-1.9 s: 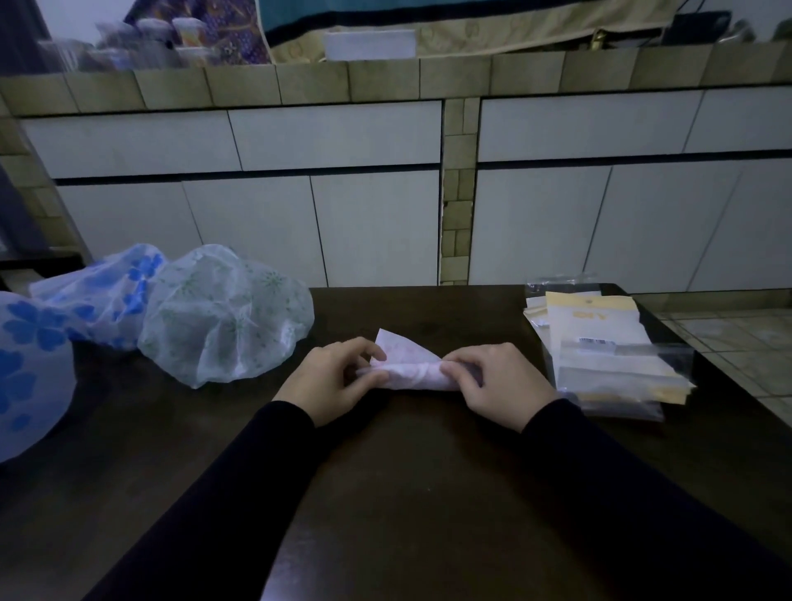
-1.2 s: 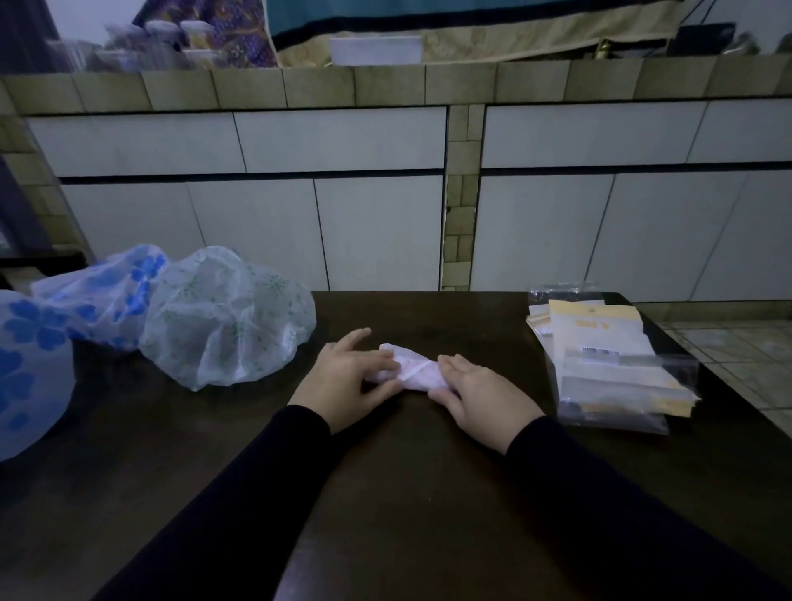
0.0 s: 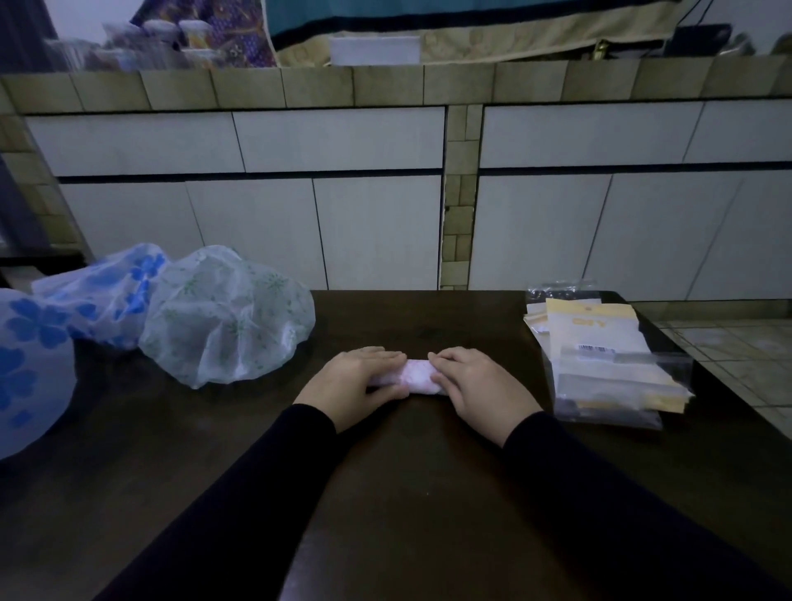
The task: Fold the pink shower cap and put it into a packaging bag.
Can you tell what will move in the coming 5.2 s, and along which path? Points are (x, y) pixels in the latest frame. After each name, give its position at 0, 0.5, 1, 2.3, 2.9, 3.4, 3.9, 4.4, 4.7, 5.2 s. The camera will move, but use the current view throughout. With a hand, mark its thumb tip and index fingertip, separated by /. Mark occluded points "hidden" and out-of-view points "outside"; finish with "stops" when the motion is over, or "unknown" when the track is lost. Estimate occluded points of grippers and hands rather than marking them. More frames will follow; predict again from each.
pink shower cap: (417, 377) (413, 384) (410, 385) (439, 357) (384, 315) (386, 346) (378, 343) (370, 380) (369, 391) (372, 378)
white packaging bag with yellow header: (598, 347) (598, 347) (598, 347) (593, 340) (469, 333) (436, 392) (432, 376) (455, 351) (452, 347) (444, 344)
left hand: (405, 386)/(408, 350) (400, 382)/(404, 360) (409, 394)/(401, 364) (427, 371)/(416, 345) (379, 336)/(365, 301) (364, 357)/(367, 328) (358, 354)/(362, 328) (356, 379)/(365, 364) (355, 383)/(362, 375) (356, 375)/(352, 363)
right hand: (431, 368)/(422, 341) (428, 385)/(420, 364) (435, 395)/(419, 368) (623, 335)/(633, 286) (489, 313)/(516, 281) (435, 375)/(431, 376) (413, 416)/(410, 389) (427, 387)/(429, 381) (437, 360)/(437, 367) (424, 368)/(409, 365)

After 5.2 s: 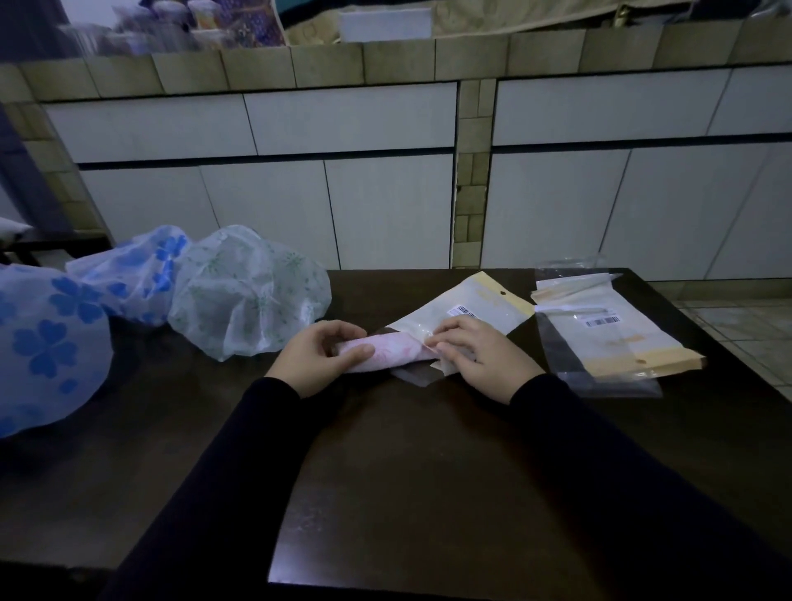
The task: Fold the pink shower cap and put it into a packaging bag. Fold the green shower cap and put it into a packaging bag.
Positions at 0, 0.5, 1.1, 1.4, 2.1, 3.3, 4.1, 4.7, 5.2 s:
pink shower cap: (387, 351) (385, 350) (372, 344) hidden hidden hidden hidden hidden hidden
white packaging bag with yellow header: (457, 318) (474, 329) (443, 344) (436, 344) (431, 342) (378, 293) (381, 270) stops
green shower cap: (249, 294) (249, 294) (249, 294) (249, 294) (249, 294) (249, 295) (314, 296) (387, 328) (386, 338)
left hand: (372, 347)/(368, 337) (378, 358)/(371, 340) (365, 328)/(376, 339) (358, 303)/(378, 317) (323, 311)/(314, 289) (287, 323)/(283, 291) (323, 329)/(264, 272) (316, 321)/(327, 314) (316, 313)/(345, 317)
right hand: (437, 341)/(423, 339) (418, 348)/(407, 322) (428, 349)/(426, 317) (426, 351)/(424, 318) (418, 344)/(411, 320) (416, 329)/(384, 294) (374, 270)/(373, 275) (450, 258)/(416, 274) (440, 302)/(422, 285)

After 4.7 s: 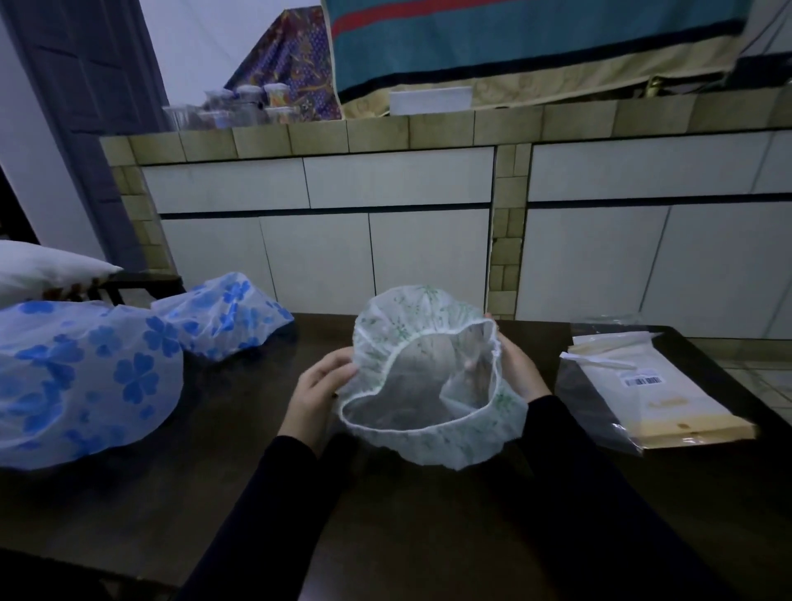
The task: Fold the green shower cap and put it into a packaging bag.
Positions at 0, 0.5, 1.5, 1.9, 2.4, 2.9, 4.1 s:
green shower cap: (428, 378) (426, 386) (454, 398) (444, 456) (453, 436) (435, 437) (454, 508)
left hand: (364, 367)/(374, 361) (364, 360)/(389, 365) (363, 366)/(380, 365) (384, 392)/(385, 366) (385, 382)/(387, 398) (338, 360)/(329, 355) (427, 505)/(412, 396)
right hand: (488, 314)/(456, 328) (478, 355)/(461, 338) (527, 359)/(524, 370) (497, 378)/(474, 365) (490, 351)/(493, 353) (494, 350)/(498, 336) (441, 418)/(451, 397)

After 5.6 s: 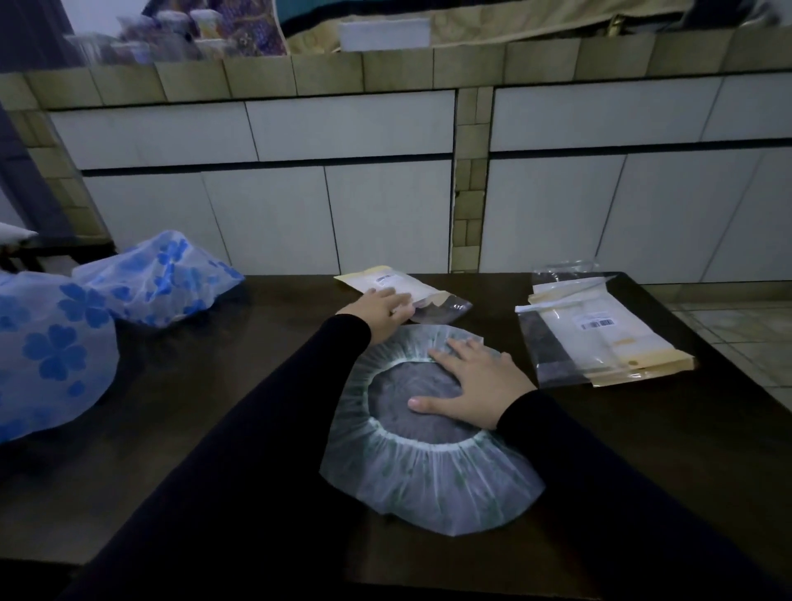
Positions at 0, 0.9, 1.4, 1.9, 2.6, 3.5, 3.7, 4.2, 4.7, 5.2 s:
white packaging bag with yellow header: (398, 290) (306, 297) stops
green shower cap: (428, 425) (410, 390) (410, 401) (407, 404) (410, 410) (401, 411) (412, 412) (412, 413) (416, 405) (420, 406)
left hand: (411, 309)/(409, 298) (359, 310)/(342, 294) (385, 385)/(369, 348) (390, 386)/(368, 343) (424, 435)/(396, 351) (460, 365)/(445, 337) (455, 375)/(443, 335) (428, 444)/(413, 358) (393, 410)/(385, 360) (380, 460)/(405, 403)
right hand: (412, 403)/(428, 345) (409, 348)/(418, 312) (418, 369)/(439, 335) (409, 376)/(421, 337) (409, 400)/(423, 352) (434, 403)/(447, 359) (443, 401)/(452, 348) (426, 416)/(447, 363) (437, 414)/(448, 367) (464, 448)/(457, 423)

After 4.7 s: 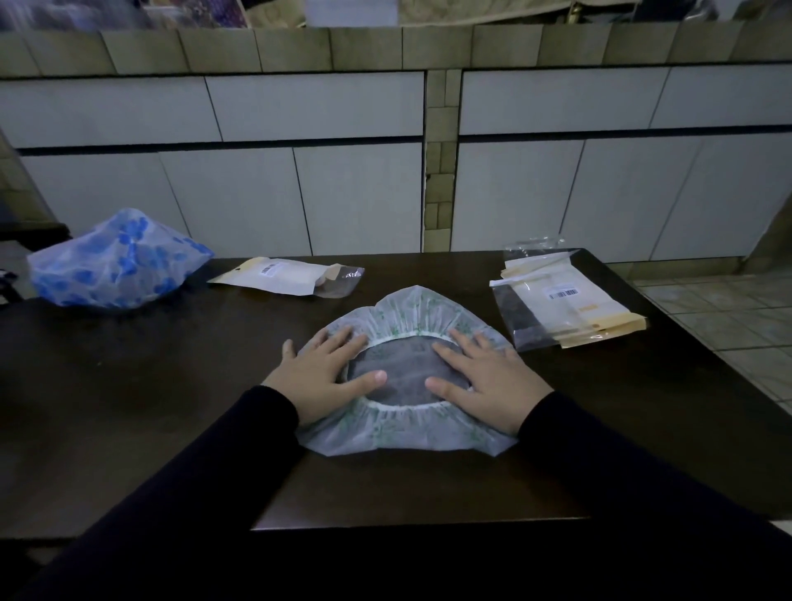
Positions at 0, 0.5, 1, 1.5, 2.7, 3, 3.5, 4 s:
green shower cap: (402, 373) (409, 371) (417, 361) (420, 349) (406, 333) (401, 332) (399, 337) (393, 342)
left hand: (383, 375)/(371, 334) (377, 418)/(394, 370) (368, 414)/(382, 388) (369, 411)/(377, 382) (331, 322)/(330, 322) (322, 320)/(322, 325) (318, 322)/(316, 325) (322, 317)/(316, 290)
right hand: (423, 379)/(430, 337) (450, 406)/(443, 384) (467, 390)/(464, 388) (466, 356)/(453, 365) (476, 317)/(474, 333) (476, 314)/(468, 314) (470, 321)/(470, 332) (459, 341)/(453, 290)

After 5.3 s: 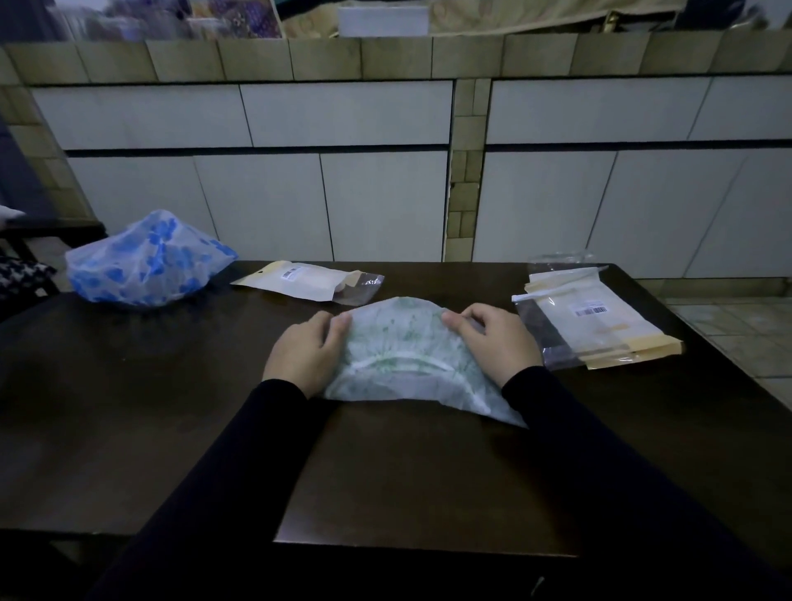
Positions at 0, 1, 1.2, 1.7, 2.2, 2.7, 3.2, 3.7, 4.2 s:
green shower cap: (408, 356) (405, 364) (409, 365) (407, 369) (407, 366) (411, 374) (422, 379) (432, 370) (436, 364)
left hand: (347, 311)/(338, 340) (397, 370)/(384, 321) (397, 370)/(383, 330) (410, 372)/(404, 328) (390, 359)/(392, 326) (388, 369)/(395, 334) (415, 375)/(411, 335) (440, 422)/(432, 348) (425, 381)/(429, 346)
right hand: (444, 310)/(453, 331) (418, 390)/(429, 334) (436, 377)/(430, 342) (428, 388)/(419, 340) (450, 384)/(422, 341) (442, 404)/(413, 357) (443, 387)/(427, 354) (443, 370)/(442, 338) (451, 383)/(440, 355)

